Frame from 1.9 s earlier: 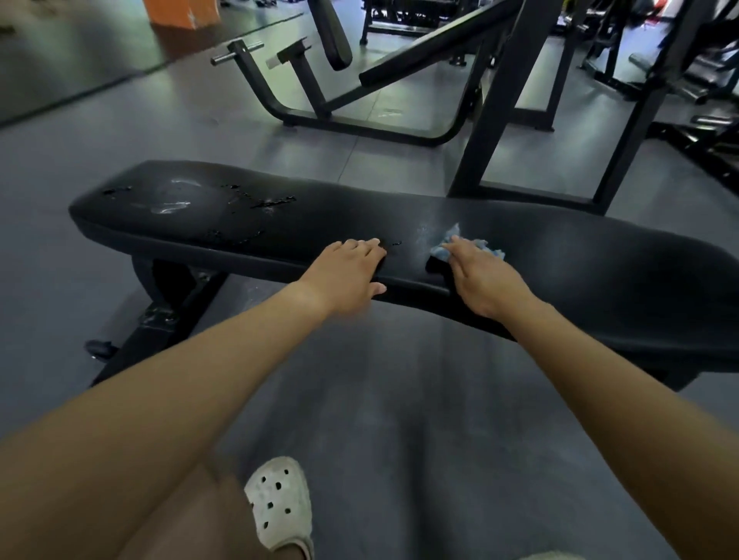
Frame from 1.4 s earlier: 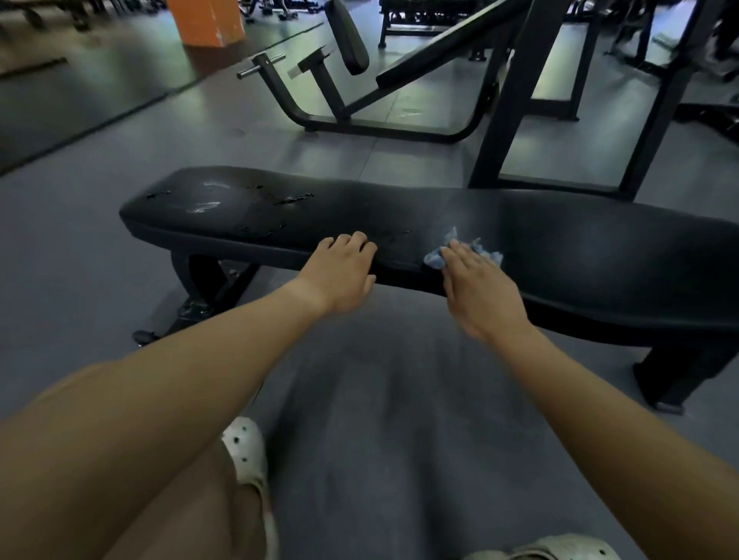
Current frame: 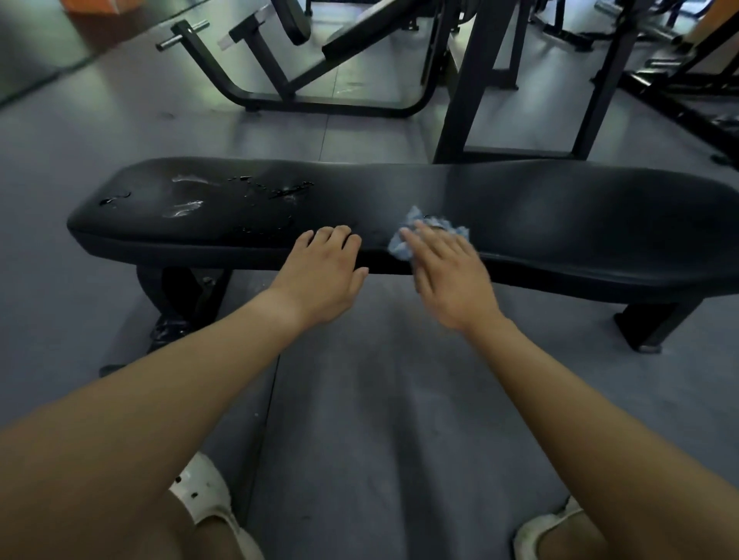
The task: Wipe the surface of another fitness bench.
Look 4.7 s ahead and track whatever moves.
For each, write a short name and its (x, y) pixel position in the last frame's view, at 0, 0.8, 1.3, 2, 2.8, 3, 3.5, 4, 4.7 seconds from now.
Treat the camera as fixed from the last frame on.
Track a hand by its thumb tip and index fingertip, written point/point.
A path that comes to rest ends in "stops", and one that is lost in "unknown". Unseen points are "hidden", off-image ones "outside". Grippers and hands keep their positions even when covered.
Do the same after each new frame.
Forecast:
blue cleaning cloth: (425, 233) (463, 215) (428, 188) (419, 188) (420, 166) (418, 164) (411, 164) (394, 172) (396, 167)
left hand: (363, 267)/(352, 240) (371, 246)/(353, 237) (370, 223)/(359, 215) (377, 208)/(368, 201) (381, 201)/(377, 191) (376, 200)/(377, 190) (361, 201)/(368, 193) (361, 196)/(369, 191) (339, 212)/(338, 205)
right hand: (419, 260)/(410, 228) (448, 226)/(446, 212) (421, 201)/(412, 187) (413, 202)/(403, 188) (417, 174)/(406, 164) (403, 169)/(397, 160) (399, 170)/(390, 160) (388, 185)/(375, 173) (390, 176)/(376, 167)

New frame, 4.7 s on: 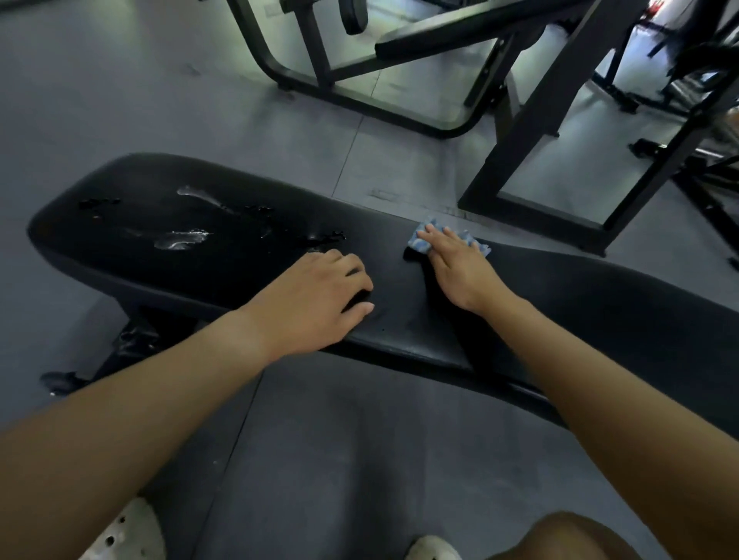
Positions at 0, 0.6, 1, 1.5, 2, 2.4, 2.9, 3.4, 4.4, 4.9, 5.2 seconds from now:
blue cleaning cloth: (445, 240) (427, 279) (408, 304) (423, 316) (456, 340) (466, 343) (422, 333) (349, 320) (371, 283) (371, 269) (346, 307)
left hand: (373, 302)/(371, 284) (363, 348)/(370, 289) (366, 348)/(369, 290) (359, 349)/(353, 308) (329, 347)/(344, 313) (321, 349)/(341, 318) (327, 347)/(345, 318) (288, 338)/(290, 308) (276, 327)/(272, 306) (284, 323)/(276, 297) (288, 307)/(282, 282)
right hand: (435, 251)/(420, 231) (421, 298)/(407, 270) (398, 329)/(383, 296) (401, 341)/(402, 313) (419, 355)/(430, 327) (437, 364)/(447, 336) (403, 361)/(409, 322) (324, 355)/(332, 312) (342, 297)/(349, 267) (347, 278)/(349, 251) (329, 323)/(322, 287)

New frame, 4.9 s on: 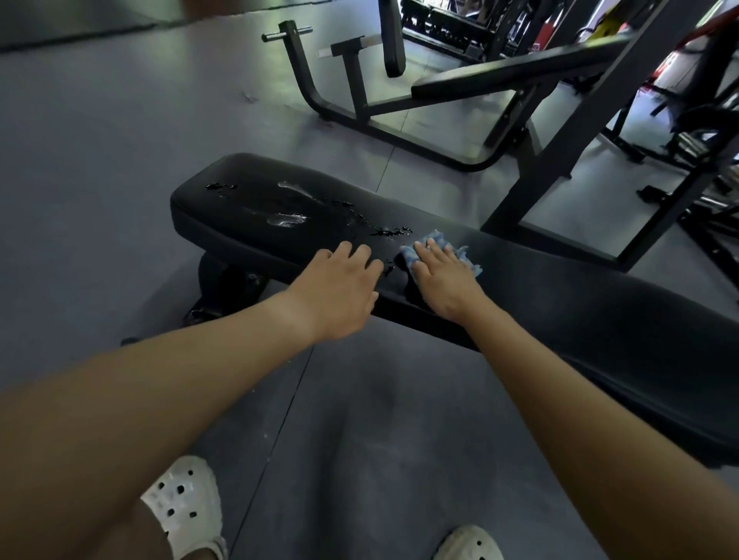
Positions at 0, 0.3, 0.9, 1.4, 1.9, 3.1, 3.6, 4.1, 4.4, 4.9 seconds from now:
blue cleaning cloth: (439, 255) (423, 281) (466, 236) (467, 234) (435, 241) (417, 237) (421, 229) (426, 228) (400, 255) (392, 249)
left hand: (378, 286)/(369, 267) (382, 273)/(373, 256) (393, 265)/(377, 242) (400, 259)/(386, 235) (400, 256)/(383, 239) (364, 284)/(376, 249) (364, 284)/(377, 249) (366, 283)/(378, 250) (355, 281)/(342, 238) (317, 271)/(321, 245)
right hand: (420, 261)/(418, 242) (410, 291)/(401, 264) (449, 236)/(447, 225) (454, 234)/(449, 221) (427, 247)/(418, 230) (401, 248)/(397, 228) (400, 236)/(401, 218) (407, 233)/(407, 218) (384, 271)/(380, 245) (374, 260)/(373, 240)

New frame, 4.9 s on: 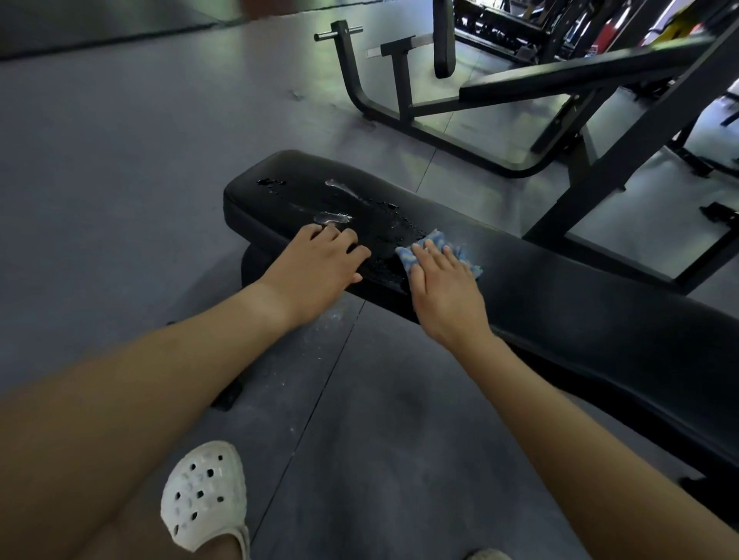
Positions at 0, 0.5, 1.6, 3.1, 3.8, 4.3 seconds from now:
blue cleaning cloth: (438, 255) (432, 262) (444, 293) (438, 221) (432, 217) (409, 216)
left hand: (360, 273)/(366, 247) (360, 271)/(368, 245) (362, 270)/(366, 244) (398, 245)/(394, 231) (399, 241)/(396, 227) (371, 230)/(372, 217)
right hand: (418, 266)/(418, 245) (408, 272)/(413, 254) (424, 316)/(430, 280) (430, 219)/(424, 208) (427, 218)/(415, 205) (399, 222)/(392, 205)

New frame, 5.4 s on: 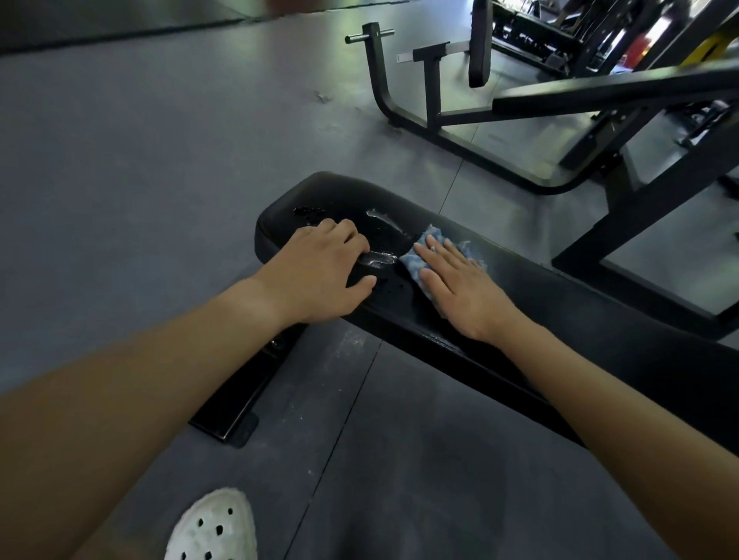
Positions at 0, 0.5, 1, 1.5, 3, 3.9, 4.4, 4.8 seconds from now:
blue cleaning cloth: (439, 260) (514, 259) (554, 315) (510, 325) (437, 328) (444, 335) (404, 296) (438, 259)
left hand: (377, 274)/(365, 246) (429, 299)/(434, 271) (457, 309)/(453, 295) (456, 315)/(452, 297) (331, 292)/(324, 265) (327, 283)/(320, 267) (309, 252)/(323, 256) (305, 188)/(316, 194)
right hand: (427, 268)/(420, 243) (494, 255)/(498, 244) (540, 320)/(531, 293) (486, 343)/(484, 306) (401, 325)/(427, 311) (406, 347)/(433, 316) (376, 304)/(389, 282) (420, 261)/(425, 244)

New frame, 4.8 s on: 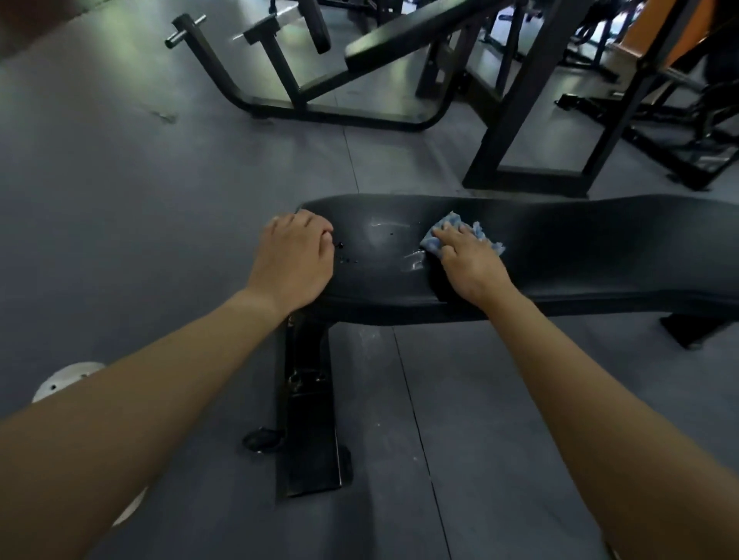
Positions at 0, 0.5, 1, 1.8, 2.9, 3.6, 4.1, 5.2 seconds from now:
blue cleaning cloth: (458, 237) (410, 267) (405, 252) (403, 227) (354, 222) (428, 206) (424, 205) (326, 216)
left hand: (321, 232)/(325, 232) (313, 242)/(321, 235) (308, 224)/(317, 233) (328, 228)/(326, 226) (293, 234)/(299, 215) (305, 223)/(309, 214) (305, 224)/(311, 215) (284, 219)/(299, 201)
right hand: (449, 245)/(435, 228) (431, 289)/(402, 269) (402, 267)/(392, 245) (393, 240)/(393, 221) (342, 235)/(342, 214) (412, 211)/(419, 197) (411, 206)/(413, 199) (320, 230)/(314, 208)

